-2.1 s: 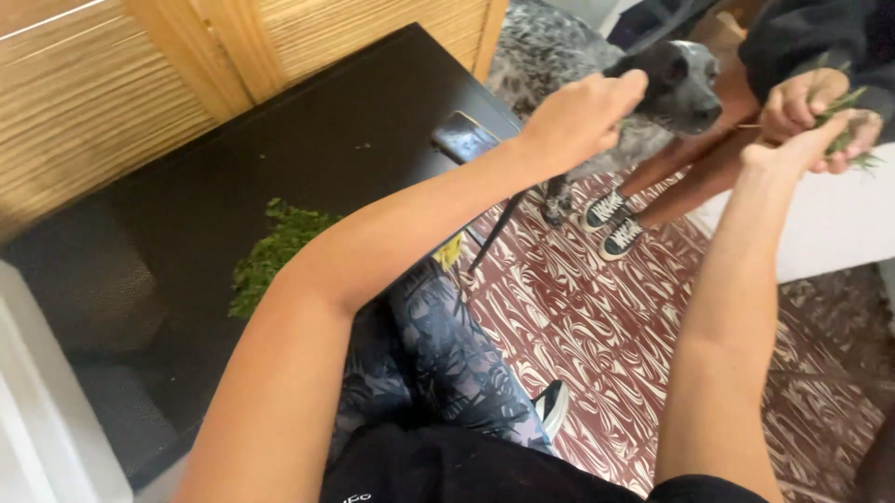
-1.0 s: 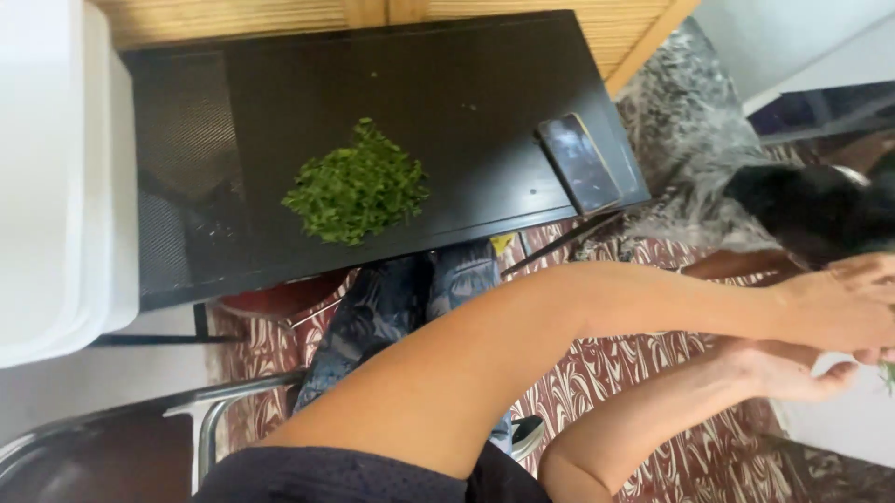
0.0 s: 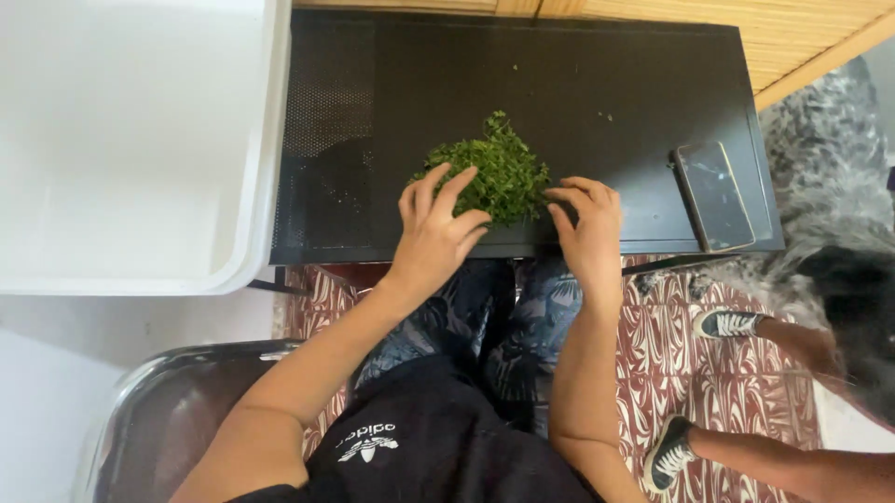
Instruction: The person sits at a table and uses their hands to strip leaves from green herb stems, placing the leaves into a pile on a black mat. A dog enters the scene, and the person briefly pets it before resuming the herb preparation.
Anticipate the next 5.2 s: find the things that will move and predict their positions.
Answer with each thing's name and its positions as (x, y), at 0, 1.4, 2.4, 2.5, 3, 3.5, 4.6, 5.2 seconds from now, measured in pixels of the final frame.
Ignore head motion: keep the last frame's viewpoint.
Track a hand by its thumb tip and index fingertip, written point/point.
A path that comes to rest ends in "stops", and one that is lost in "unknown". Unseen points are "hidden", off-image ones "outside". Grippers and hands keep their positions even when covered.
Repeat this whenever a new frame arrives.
pile of green herb leaves: (492, 175) (502, 169) (500, 167) (503, 169) (502, 177) (511, 167) (491, 180) (500, 181)
left hand: (486, 231)/(483, 220) (513, 179)/(504, 179) (508, 192)/(504, 193) (512, 197)/(508, 198) (504, 175)/(494, 160) (521, 182)/(513, 185) (472, 175)/(470, 177) (498, 187)/(504, 166)
right hand: (549, 209)/(549, 195) (546, 186)/(544, 187) (526, 193)/(522, 190) (530, 193)/(525, 192) (558, 187)/(549, 184) (542, 188)/(534, 188) (552, 186)/(546, 172) (521, 193)/(528, 174)

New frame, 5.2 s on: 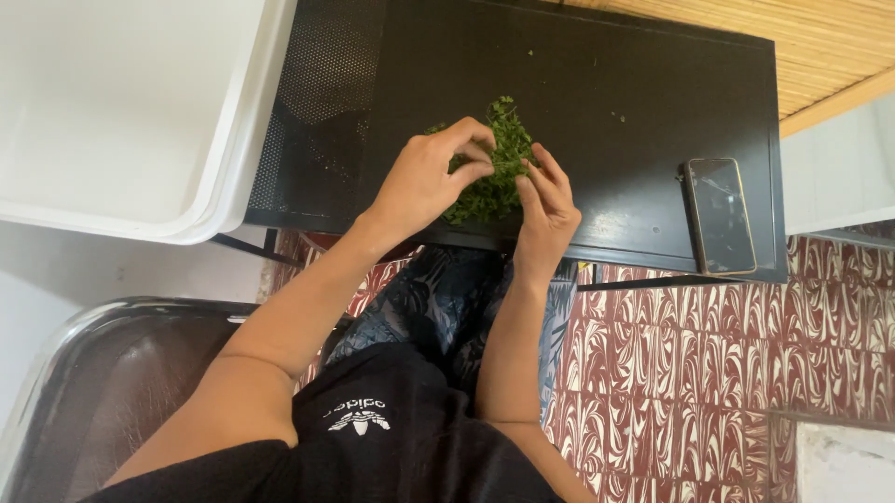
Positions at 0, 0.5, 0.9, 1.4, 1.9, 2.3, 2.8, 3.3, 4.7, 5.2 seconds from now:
pile of green herb leaves: (498, 165) (502, 162) (502, 160) (503, 162) (505, 147) (492, 162) (474, 163) (488, 149) (481, 161) (479, 144)
thin green herb sprig: hidden hidden hidden hidden (501, 155) (481, 131) (442, 118) hidden (349, 126) (349, 126)
left hand: (492, 167)/(501, 146) (489, 157)/(501, 135) (493, 157)/(493, 129) (489, 152)/(487, 127) (496, 158)/(505, 149) (474, 133)/(477, 130) (433, 121)/(440, 107) (453, 190)/(466, 175) (459, 166)/(461, 157) (524, 181)/(526, 177)
right hand: (517, 179)/(527, 159) (527, 171)/(525, 162) (523, 170)/(527, 156) (540, 166)/(540, 157) (517, 163)/(510, 151) (532, 161)/(524, 154) (535, 162)/(536, 140) (468, 188)/(464, 175) (531, 165)/(532, 165) (553, 175)/(543, 169)

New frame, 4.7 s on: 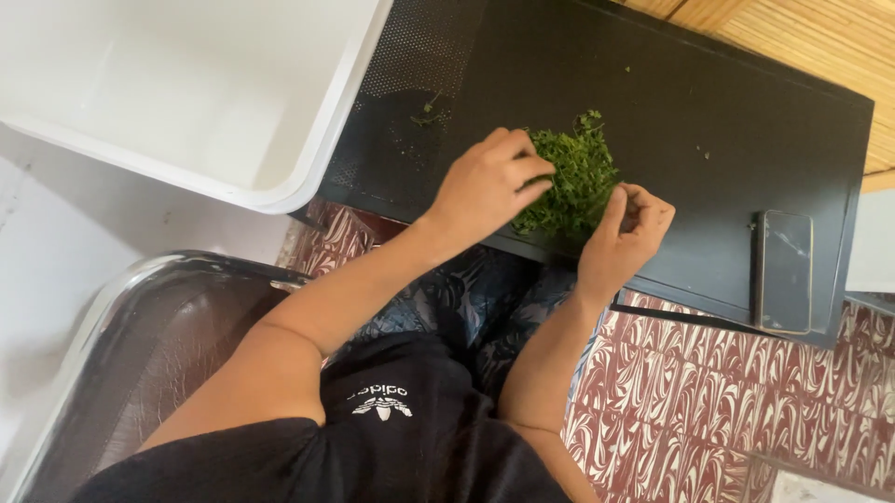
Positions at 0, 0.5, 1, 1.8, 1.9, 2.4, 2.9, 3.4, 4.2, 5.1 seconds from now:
pile of green herb leaves: (571, 179) (571, 160) (563, 179) (588, 175) (590, 175) (591, 176) (579, 168) (580, 174) (572, 176) (572, 176)
left hand: (543, 178)/(547, 169) (613, 208)/(612, 203) (521, 151)/(514, 132) (553, 171)/(565, 156) (566, 180)/(575, 170) (574, 166)/(558, 165) (576, 182)/(584, 161) (598, 173)/(577, 155) (601, 141)/(572, 134) (597, 127)/(560, 120)
right hand: (619, 191)/(618, 190) (638, 205)/(627, 197) (654, 211)/(658, 194) (639, 210)/(653, 193) (635, 222)/(644, 209) (644, 275)/(650, 263) (590, 182)/(618, 150) (609, 173)/(633, 153) (618, 169)/(644, 154) (621, 167)/(656, 151)

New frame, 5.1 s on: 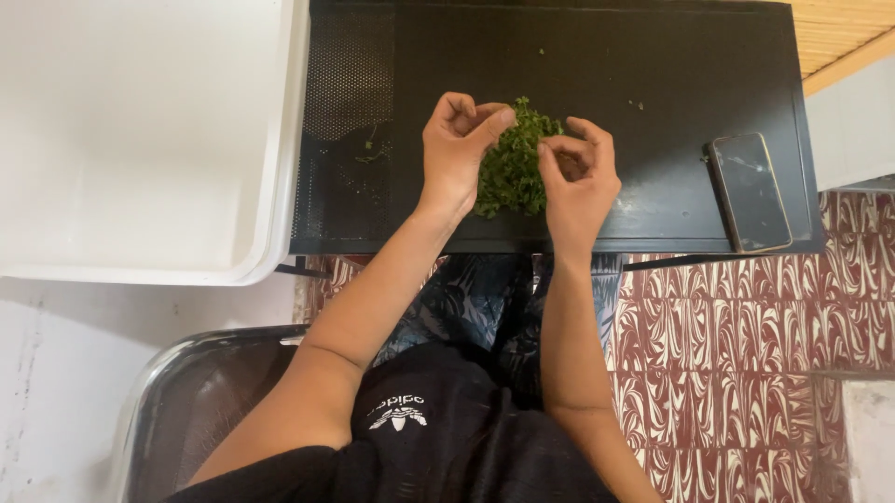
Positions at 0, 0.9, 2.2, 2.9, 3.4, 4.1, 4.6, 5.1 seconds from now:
left hand: (509, 115)/(474, 119) (472, 132)/(466, 117) (445, 140)/(449, 118) (463, 221)/(471, 193) (483, 188)/(469, 169) (484, 170)/(466, 161) (499, 170)/(473, 155) (461, 152)/(434, 139)
right hand: (544, 143)/(569, 120) (599, 145)/(610, 129) (609, 153)/(614, 139) (606, 167)/(612, 153) (515, 191)/(540, 157) (530, 167)/(558, 126) (515, 167)/(537, 126) (542, 157)/(571, 115)

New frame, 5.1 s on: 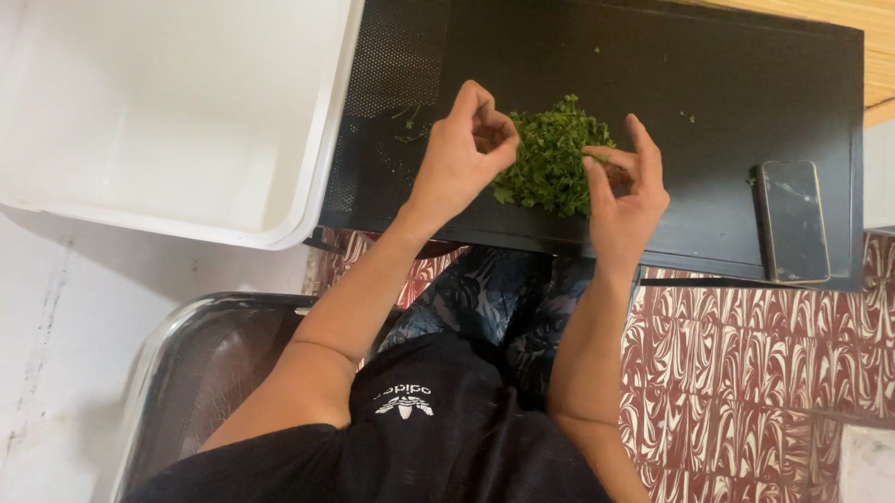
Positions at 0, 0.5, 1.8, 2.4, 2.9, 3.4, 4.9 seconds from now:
left hand: (511, 143)/(487, 125) (560, 170)/(550, 148) (511, 154)/(518, 127) (525, 144)/(515, 117) (540, 140)/(530, 87) (550, 150)/(541, 101) (527, 133)/(528, 108)
right hand: (592, 158)/(631, 118) (571, 160)/(617, 113) (584, 153)/(605, 112) (551, 161)/(568, 126) (576, 155)/(599, 122) (582, 154)/(598, 128) (615, 147)/(624, 123)

